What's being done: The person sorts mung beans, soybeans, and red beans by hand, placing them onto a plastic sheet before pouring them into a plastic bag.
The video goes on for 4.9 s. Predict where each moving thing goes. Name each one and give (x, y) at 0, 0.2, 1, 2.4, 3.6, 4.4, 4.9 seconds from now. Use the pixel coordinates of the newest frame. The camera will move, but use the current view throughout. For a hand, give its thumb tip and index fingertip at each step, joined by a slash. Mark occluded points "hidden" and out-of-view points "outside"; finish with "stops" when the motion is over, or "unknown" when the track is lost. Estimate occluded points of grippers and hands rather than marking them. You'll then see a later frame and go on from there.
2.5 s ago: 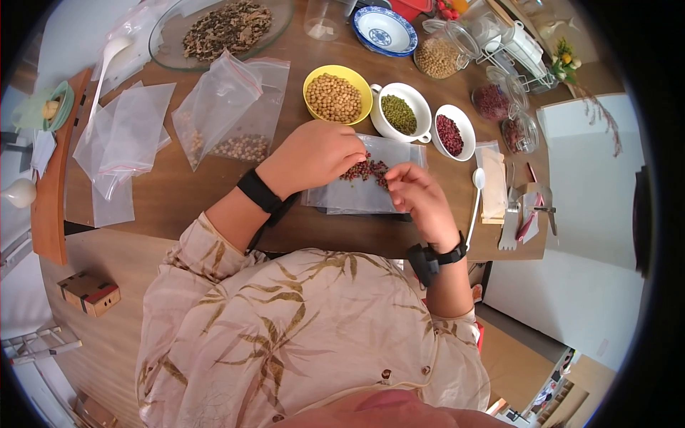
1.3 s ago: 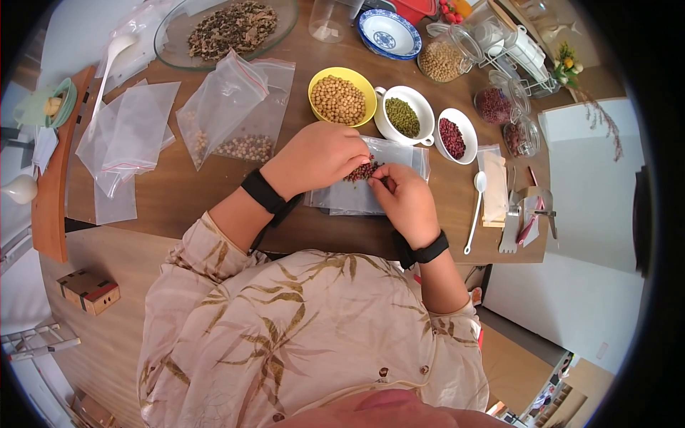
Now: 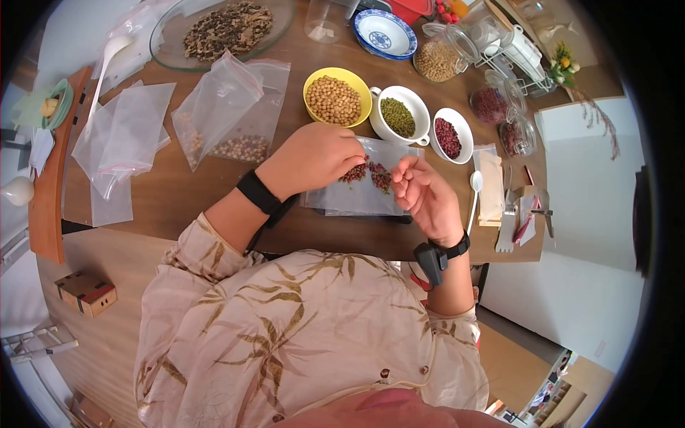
small handful of red beans: (405, 177) (377, 172) (397, 163) (377, 174) (367, 175) (371, 173) (401, 174)
right hand: (415, 172)/(402, 165) (378, 179)/(379, 169) (389, 167)/(386, 164) (383, 178)/(381, 166) (371, 181)/(372, 170) (376, 179)/(376, 171) (408, 165)/(397, 163)

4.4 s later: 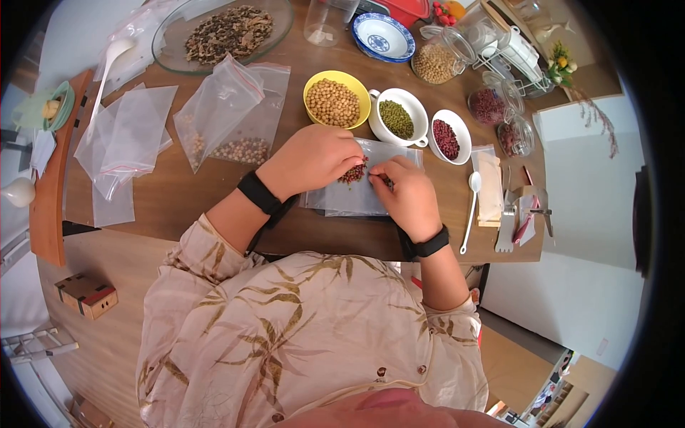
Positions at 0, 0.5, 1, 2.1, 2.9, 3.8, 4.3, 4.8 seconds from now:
small handful of red beans: (370, 174) (400, 175) (366, 165) (394, 173) (400, 164) (379, 164) (367, 164) (366, 164)
right hand: (376, 180)/(375, 173) (406, 166)/(395, 164) (372, 170)/(376, 167) (404, 165)/(391, 163) (399, 170)/(392, 148) (472, 139)/(473, 121) (373, 170)/(371, 159) (373, 167)/(371, 159)

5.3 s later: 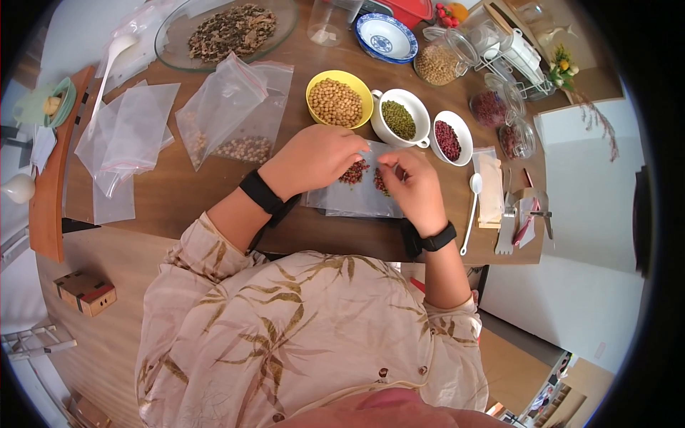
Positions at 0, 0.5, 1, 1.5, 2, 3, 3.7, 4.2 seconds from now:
small handful of red beans: (380, 165) (397, 169) (366, 164) (402, 168) (363, 161) (364, 163) (364, 169) (398, 170)
right hand: (386, 169)/(385, 163) (402, 163)/(396, 158) (370, 171)/(373, 160) (411, 164)/(402, 156) (371, 167)/(365, 158) (373, 168)/(367, 160) (368, 172)/(370, 167) (393, 166)/(392, 167)

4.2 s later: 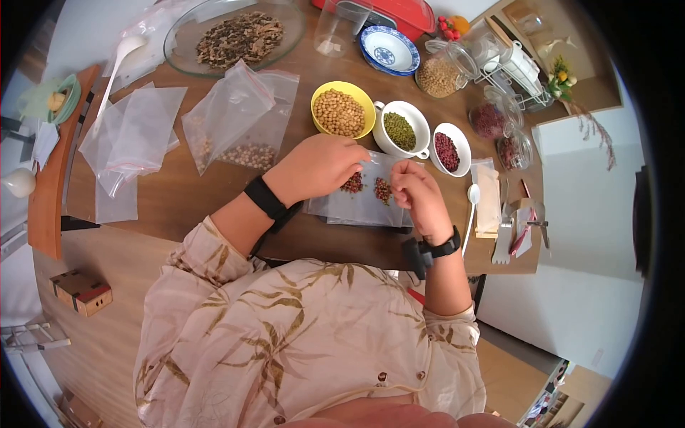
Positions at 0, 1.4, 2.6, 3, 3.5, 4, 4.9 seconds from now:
small handful of red beans: (398, 180) (363, 187) (388, 187) (359, 187) (392, 183) (361, 186) (359, 195)
right hand: (394, 176)/(392, 176) (367, 194)/(367, 183) (396, 180)/(384, 176) (363, 193)/(366, 184) (388, 186)/(387, 190) (367, 193)/(367, 182) (363, 198)/(367, 191)

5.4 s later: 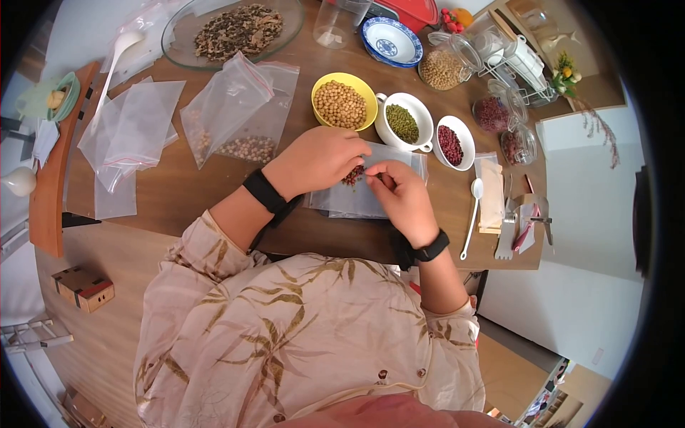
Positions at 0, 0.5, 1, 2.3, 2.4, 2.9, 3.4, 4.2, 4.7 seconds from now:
small handful of red beans: (366, 175) (360, 175) (368, 169) (363, 166) (378, 168) (362, 165) (360, 169) (457, 139) (434, 152)
right hand: (372, 183)/(370, 175) (364, 180)/(366, 171) (370, 176)/(370, 174) (366, 172)/(370, 170) (376, 171)/(374, 169) (367, 173)/(365, 163) (363, 176)/(368, 168) (462, 138)/(453, 127) (406, 165)/(406, 155)

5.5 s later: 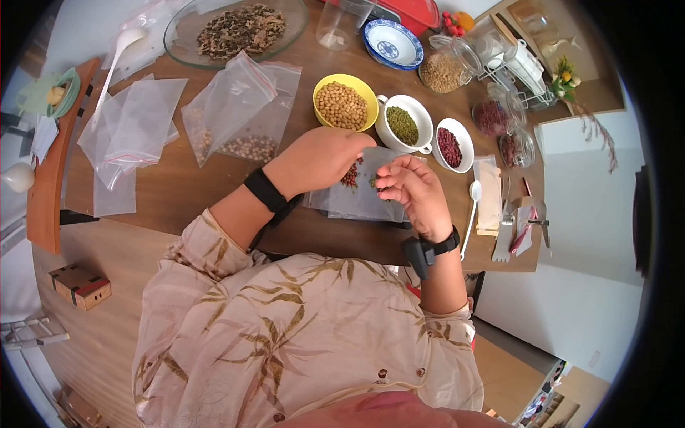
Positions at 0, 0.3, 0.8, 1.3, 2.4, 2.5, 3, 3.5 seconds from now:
small handful of red beans: (385, 180) (367, 174) (386, 175) (356, 167) (387, 166) (367, 160) (361, 170) (402, 176)
right hand: (392, 170)/(386, 168) (370, 180)/(367, 170) (391, 170)/(383, 165) (361, 174)/(360, 163) (382, 160)/(377, 161) (367, 166)/(367, 162) (366, 167)/(367, 163) (408, 166)/(402, 164)

